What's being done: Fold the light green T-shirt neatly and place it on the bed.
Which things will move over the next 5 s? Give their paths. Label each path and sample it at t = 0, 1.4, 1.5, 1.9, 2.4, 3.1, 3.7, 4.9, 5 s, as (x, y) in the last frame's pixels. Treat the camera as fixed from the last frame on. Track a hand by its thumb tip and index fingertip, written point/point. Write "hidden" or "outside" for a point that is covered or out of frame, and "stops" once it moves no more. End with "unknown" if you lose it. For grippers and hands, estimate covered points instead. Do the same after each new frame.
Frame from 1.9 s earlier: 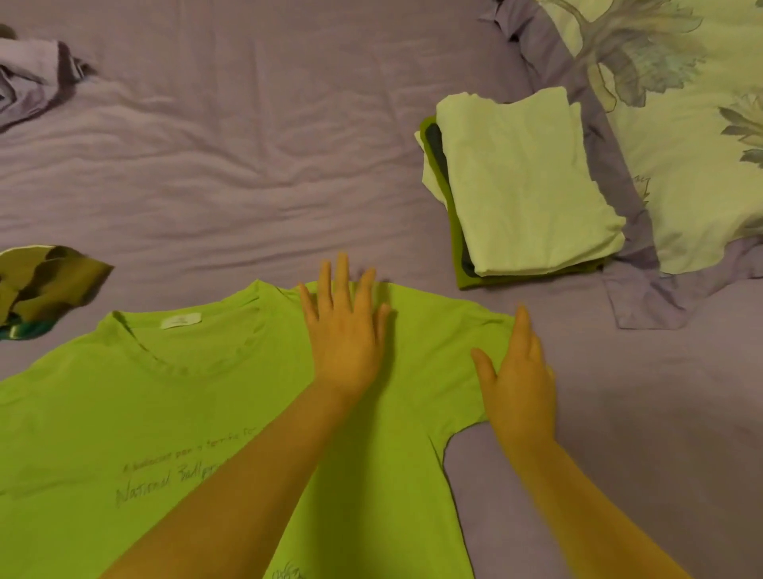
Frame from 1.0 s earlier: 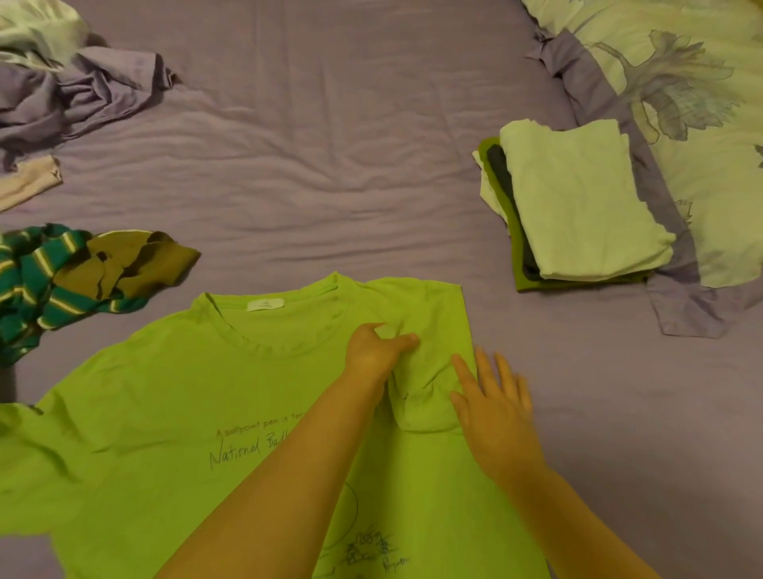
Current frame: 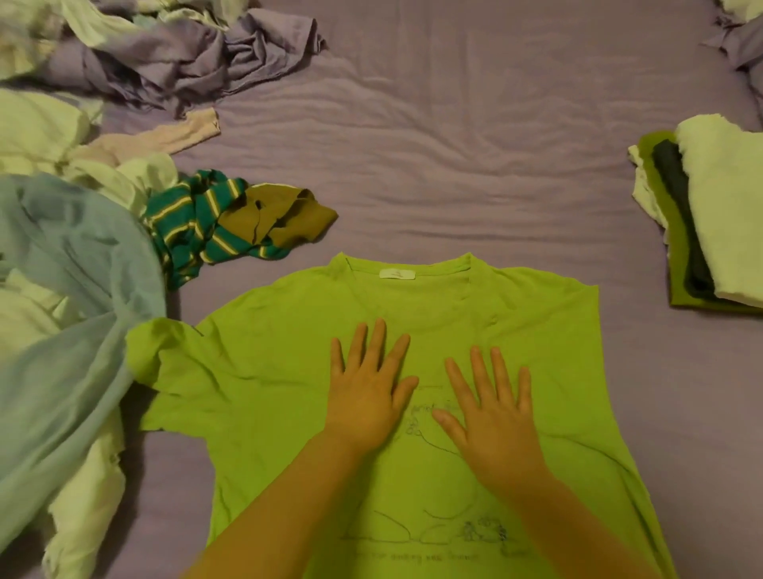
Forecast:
light green T-shirt: (411, 460) (395, 465) (402, 470) (406, 469) (416, 492) (411, 498) (405, 513) outside outside
left hand: (415, 375)/(404, 331) (254, 337)/(280, 330) (271, 368)/(287, 346) (286, 425)/(283, 347) (277, 422)/(266, 361) (250, 441)/(242, 443) (226, 484)/(211, 472) outside outside
right hand: (438, 401)/(456, 369) (352, 362)/(353, 324) (331, 368)/(333, 335) (285, 386)/(300, 391) (322, 465)/(322, 420) (282, 473)/(277, 422) (268, 513)/(274, 452) outside outside

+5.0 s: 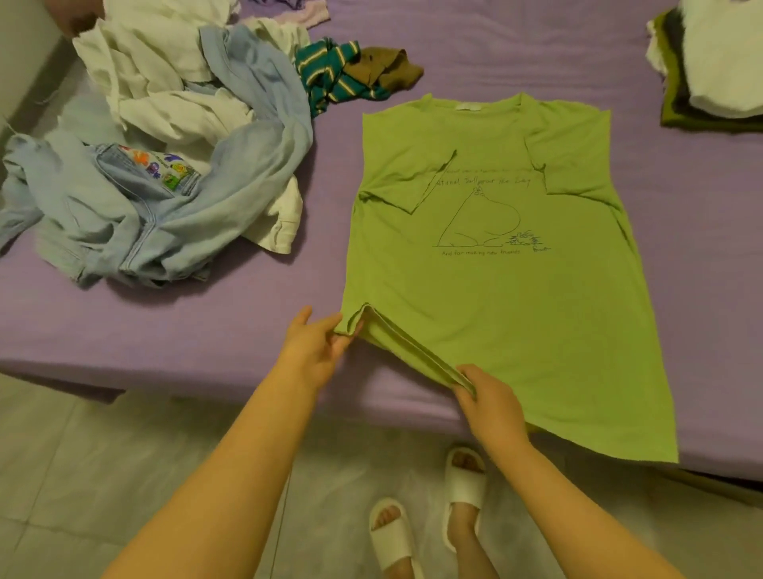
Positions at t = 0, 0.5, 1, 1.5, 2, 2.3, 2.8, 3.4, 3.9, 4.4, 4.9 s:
light green T-shirt: (495, 263) (494, 244) (498, 205) (475, 166) (474, 161) (474, 172) (475, 167) (468, 178) (487, 176) (498, 162) (480, 146)
left hand: (342, 322)/(313, 310) (486, 328)/(489, 297) (450, 211)/(425, 216) (425, 124)/(421, 132) (423, 80)/(415, 74) (490, 139)/(482, 135) (526, 136)/(513, 130) (535, 118)/(519, 95) (485, 207)/(473, 194) (370, 200)/(341, 191) (364, 195)/(353, 197)
right hand: (453, 386)/(451, 369) (491, 317)/(486, 316) (550, 235)/(549, 230) (524, 136)/(524, 130) (521, 93)/(526, 84) (507, 151)/(511, 136) (610, 98)/(609, 103) (555, 138)/(555, 136) (553, 189)/(556, 189) (423, 229)/(425, 235) (392, 229)/(394, 198)

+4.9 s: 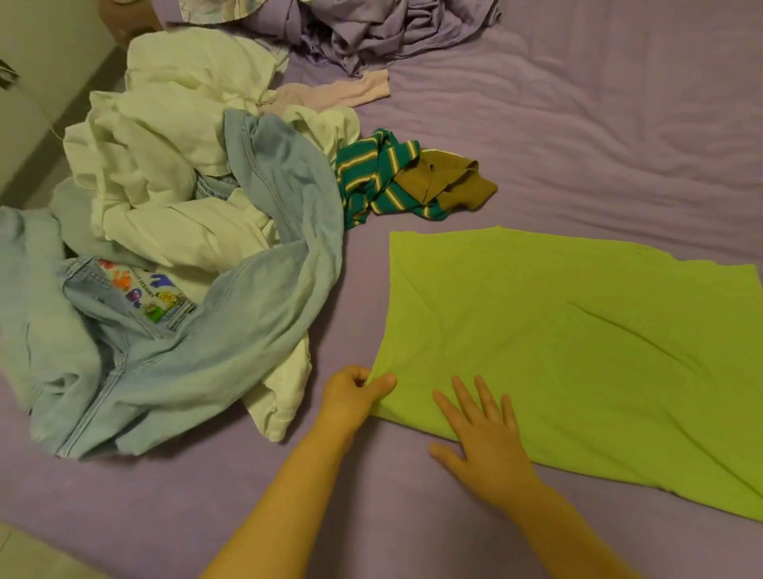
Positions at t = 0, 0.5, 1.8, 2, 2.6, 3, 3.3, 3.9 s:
light green T-shirt: (572, 358) (587, 343) (699, 370) (686, 382) (682, 367) (704, 423) (693, 501) (709, 461)
left hand: (395, 377)/(380, 384) (440, 320)/(442, 281) (743, 258)/(743, 244) (746, 285)/(757, 265) (630, 440)/(585, 378) (568, 467)/(568, 473) (547, 548)/(529, 499) (579, 375)/(594, 377)
right hand: (425, 440)/(435, 382) (481, 355)/(468, 328) outside outside (728, 461)/outside (758, 517)/(752, 517) outside outside

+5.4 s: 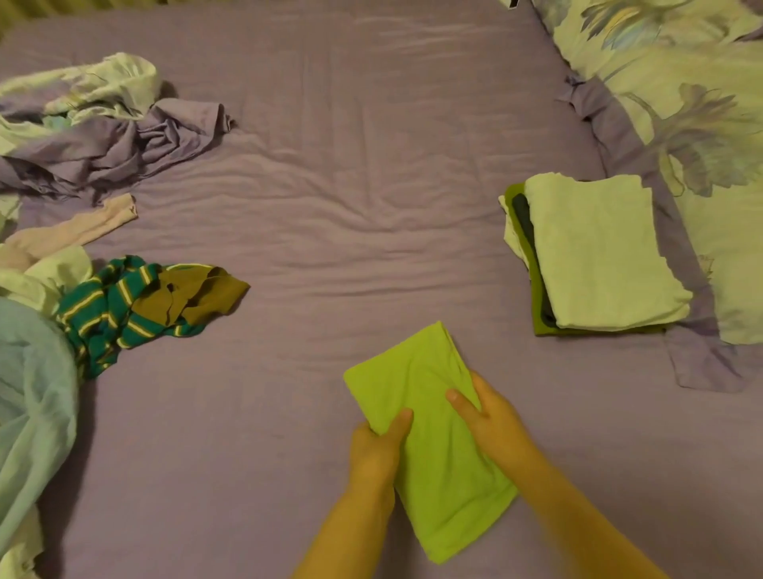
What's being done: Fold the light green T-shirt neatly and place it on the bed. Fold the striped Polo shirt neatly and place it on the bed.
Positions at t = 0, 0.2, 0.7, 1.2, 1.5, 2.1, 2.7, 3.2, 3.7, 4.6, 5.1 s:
light green T-shirt: (432, 436) (481, 363) (653, 210) (601, 223) (631, 233) stops
green striped polo shirt with brown bottom: (137, 308) (137, 308) (137, 308) (137, 308) (137, 308) (137, 308) (146, 303) (93, 284) outside hidden hidden
left hand: (408, 417)/(403, 413) (444, 334)/(434, 326) (610, 192)/(587, 167) (565, 276)/(550, 237) (417, 305)/(400, 269) (94, 362)/(87, 329) (159, 321)/(133, 264) (79, 262)/(79, 259) unknown
right hand: (448, 392)/(447, 367) (500, 321)/(500, 296) (671, 177)/(685, 152) (598, 253)/(614, 229) (477, 266)/(493, 230) (165, 333)/(174, 287) (187, 311)/(195, 252) (157, 241)/(156, 193) unknown

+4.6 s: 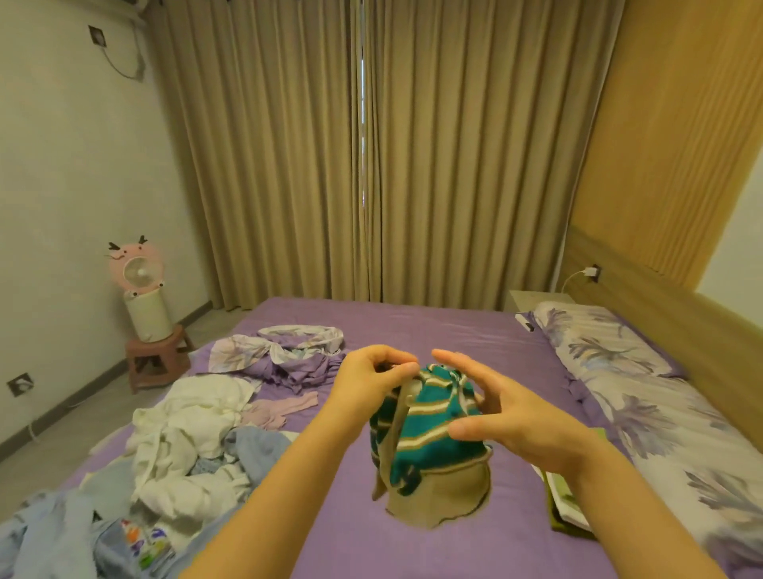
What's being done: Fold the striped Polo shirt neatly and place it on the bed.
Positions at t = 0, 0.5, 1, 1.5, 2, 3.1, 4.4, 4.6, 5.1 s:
green striped polo shirt with brown bottom: (429, 442) (376, 474) (342, 462) (364, 471) (355, 513) (383, 485) (419, 536) (423, 527) (424, 468)
left hand: (415, 363)/(418, 361) (378, 351)/(377, 361) (385, 337)/(387, 339) (375, 372)/(383, 354) (386, 390)/(392, 380) (400, 345)/(402, 344) (350, 387)/(359, 404) (359, 401)/(361, 395) (335, 378)/(343, 364)
right hand: (440, 429)/(425, 360) (413, 337)/(405, 342) (354, 370)/(373, 324) (365, 349)/(361, 360) (403, 388)/(409, 392) (441, 457)/(427, 450) (473, 425)/(460, 391) (491, 439)/(470, 381) (476, 434)/(466, 362)

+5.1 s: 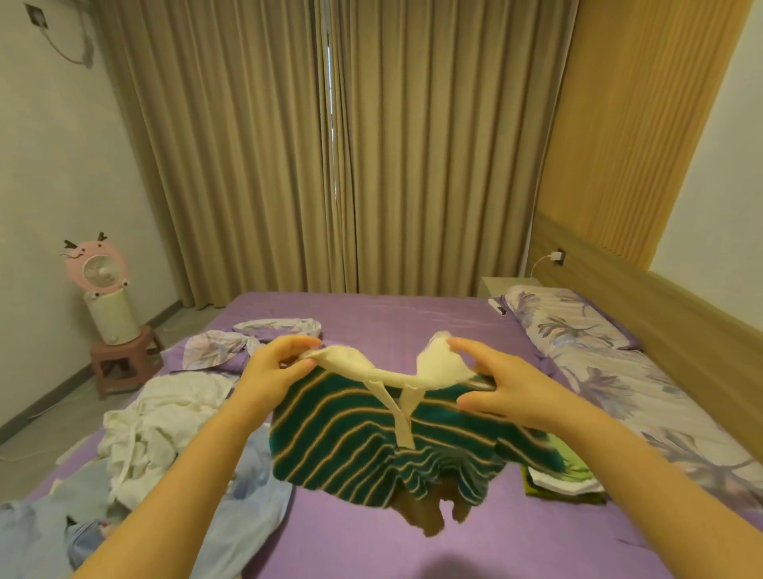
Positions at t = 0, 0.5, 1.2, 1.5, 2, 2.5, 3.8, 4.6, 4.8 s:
green striped polo shirt with brown bottom: (405, 436) (428, 499) (418, 505) (413, 494) outside outside outside outside outside
left hand: (316, 358)/(323, 343) (340, 386)/(348, 384) (322, 402)/(323, 404) (313, 390)/(327, 389) (338, 471)/(345, 473) outside (402, 499)/(405, 499) (403, 506)/(400, 506) (391, 503)/(389, 502)
right hand: (452, 399)/(441, 334) (493, 433)/(496, 421) (485, 431)/(481, 437) (481, 407)/(469, 411) (482, 474)/(480, 482) outside (434, 507)/(430, 509) (442, 521)/(445, 525) (412, 508)/(418, 489)

